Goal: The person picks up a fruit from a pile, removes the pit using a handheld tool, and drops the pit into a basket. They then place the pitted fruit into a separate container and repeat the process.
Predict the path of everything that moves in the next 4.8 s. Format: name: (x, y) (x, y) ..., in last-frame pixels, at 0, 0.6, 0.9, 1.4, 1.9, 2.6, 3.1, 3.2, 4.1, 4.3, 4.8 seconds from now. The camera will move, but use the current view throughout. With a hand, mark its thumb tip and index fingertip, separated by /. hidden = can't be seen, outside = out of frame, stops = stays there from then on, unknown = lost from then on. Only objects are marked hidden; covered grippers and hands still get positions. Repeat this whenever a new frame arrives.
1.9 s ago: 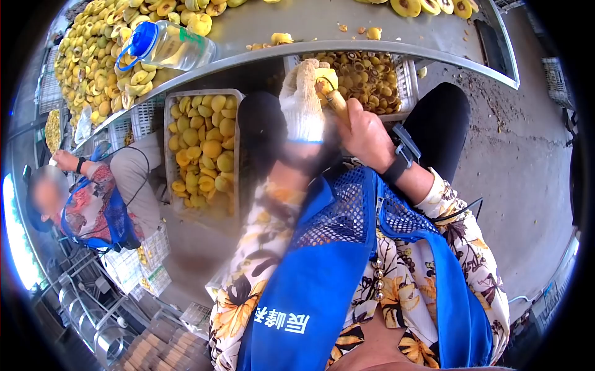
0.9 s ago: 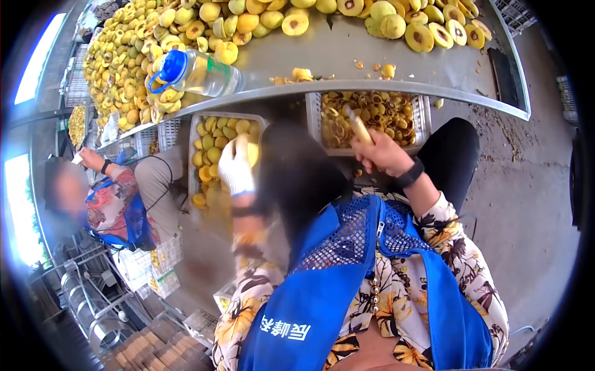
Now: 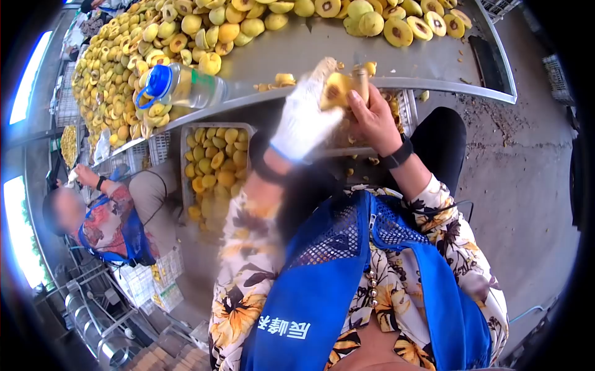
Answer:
wooden-handled pitting tool: (361, 85) (344, 139) (337, 145) (330, 147) (344, 125) (375, 136) (379, 118) (363, 118) (347, 136) (348, 137) (342, 147)
yellow peach half: (336, 91) (321, 125) (325, 130) (321, 125) (268, 129) hidden hidden hidden hidden hidden hidden
yellow peach half: (371, 24) (371, 24) (371, 24) (371, 24) (371, 24) (367, 10) (327, 61) (318, 88) (333, 116) stops
left hand: (341, 105)/(323, 63) (304, 110)/(314, 104) (311, 113)/(320, 109) (298, 107)/(316, 109) (230, 117)/(266, 108) (371, 33)/(378, 19) (319, 46)/(338, 47) (305, 70)/(327, 73) (324, 85)/(346, 105) (325, 89)/(346, 105) (322, 98)/(336, 104)
right hand: (352, 91)/(349, 86) (340, 154)/(352, 146) (340, 164)/(347, 155) (329, 167)/(325, 170) (345, 140)/(347, 137) (371, 151)/(382, 144) (377, 134)/(386, 129) (363, 134)/(372, 129) (349, 155)/(354, 146) (352, 157)/(357, 148) (337, 167)/(337, 163)

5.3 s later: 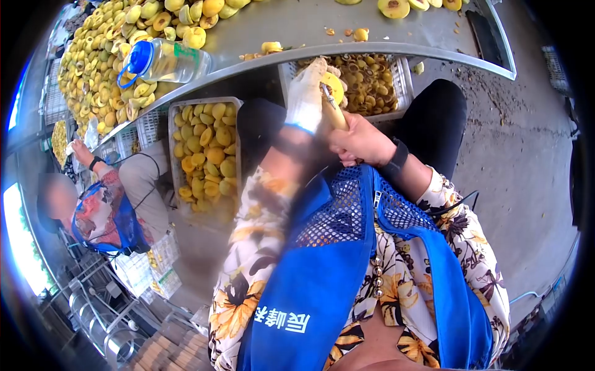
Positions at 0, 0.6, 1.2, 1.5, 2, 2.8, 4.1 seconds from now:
wooden-handled pitting tool: (333, 110) (375, 108) (344, 110) (336, 99) (326, 111) (348, 97) (385, 58)
yellow peach half: (331, 88) (355, 83) (321, 92) (315, 86) (320, 87) (264, 97) hidden
yellow peach half: (393, 7) (393, 7) (393, 7) (393, 7) (393, 7) (393, 7) (357, 80)
left hand: (320, 59)/(334, 71) (282, 60)/(344, 50) (309, 62)/(329, 68) (307, 62)/(320, 67) (300, 70)/(316, 70) (231, 86)/(263, 80) (352, 74)/(349, 54)
right hand: (329, 138)/(331, 133) (382, 135)/(366, 126) (347, 125)/(345, 116) (347, 117)/(346, 105) (328, 135)/(327, 132) (344, 111)/(350, 107) (374, 72)/(362, 76)

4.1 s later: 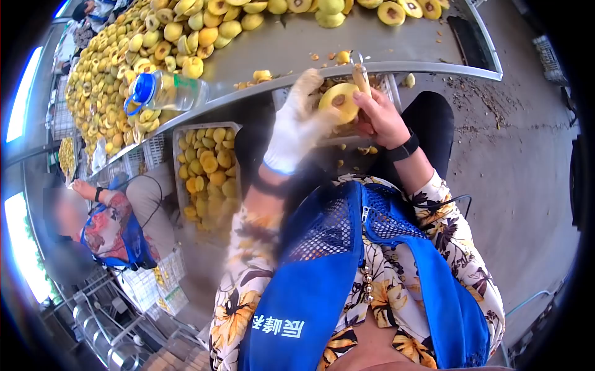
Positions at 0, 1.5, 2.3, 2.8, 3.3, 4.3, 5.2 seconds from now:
wooden-handled pitting tool: (361, 80) (322, 133) (386, 115) (340, 82) (326, 123) (320, 139) (361, 111)
yellow peach half: (339, 102) (261, 126) hidden hidden hidden hidden hidden
yellow-green peach half: (330, 4) (330, 4) (339, 1) (316, 98) (305, 109) (315, 114) hidden
left hand: (326, 101)/(325, 80) (245, 115)/(262, 116) outside (290, 71)/(321, 81) (274, 91)/(306, 91) (301, 94)/(313, 99) (325, 26)/(319, 12)
right hand: (350, 95)/(341, 99) (320, 156)/(316, 156) (377, 125)/(383, 114) (322, 97)/(328, 82) (327, 138)/(336, 130) (316, 157)/(317, 157) (353, 127)/(356, 128)

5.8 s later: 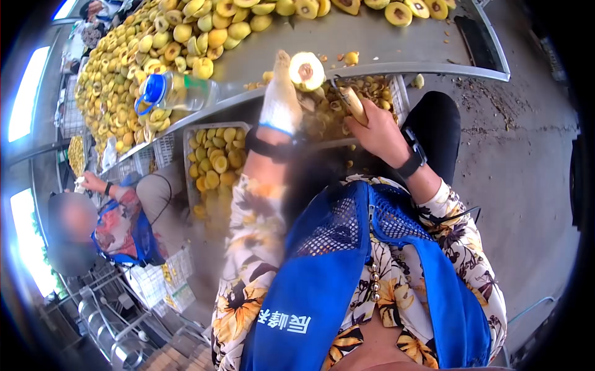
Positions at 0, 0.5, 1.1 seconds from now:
wooden-handled pitting tool: (353, 105) (335, 124) (325, 138)
yellow-green peach half: (306, 71) (321, 101) (319, 114)
left hand: (281, 52)/(314, 64) (302, 92)/(321, 87) (307, 95)/(316, 98)
right hand: (351, 120)/(360, 114) (342, 142)/(345, 132) (326, 156)/(326, 152)

